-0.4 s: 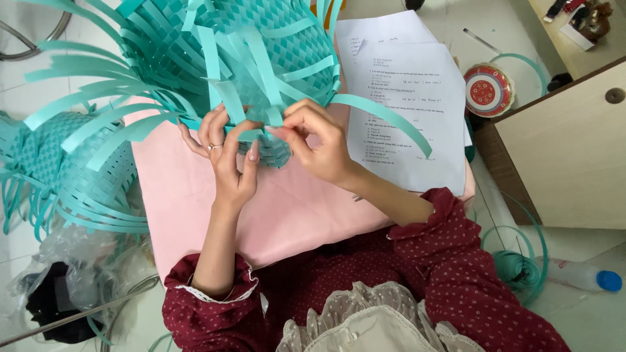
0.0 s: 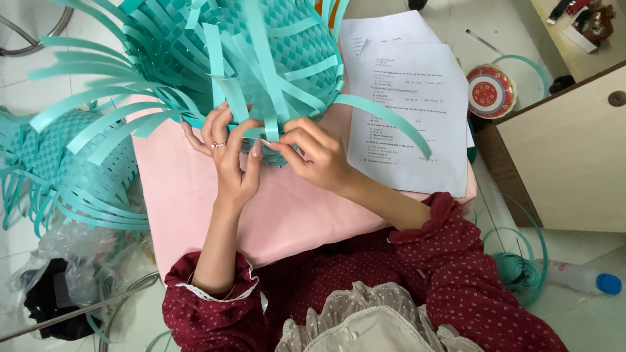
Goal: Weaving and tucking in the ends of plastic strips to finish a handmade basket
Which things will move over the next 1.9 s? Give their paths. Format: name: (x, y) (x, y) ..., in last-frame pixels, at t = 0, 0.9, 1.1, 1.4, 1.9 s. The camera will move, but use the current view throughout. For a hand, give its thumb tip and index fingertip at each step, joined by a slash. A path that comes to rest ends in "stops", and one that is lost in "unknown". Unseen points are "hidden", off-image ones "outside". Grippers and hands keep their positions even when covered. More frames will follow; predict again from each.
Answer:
left hand: (256, 144)/(258, 125) (278, 145)/(259, 131) (277, 134)/(261, 136) (279, 135)/(263, 137) (280, 132)/(269, 128)
right hand: (273, 139)/(279, 142) (279, 166)/(283, 161) (287, 159)/(292, 148) (281, 168)/(287, 160) (286, 162)/(294, 164)

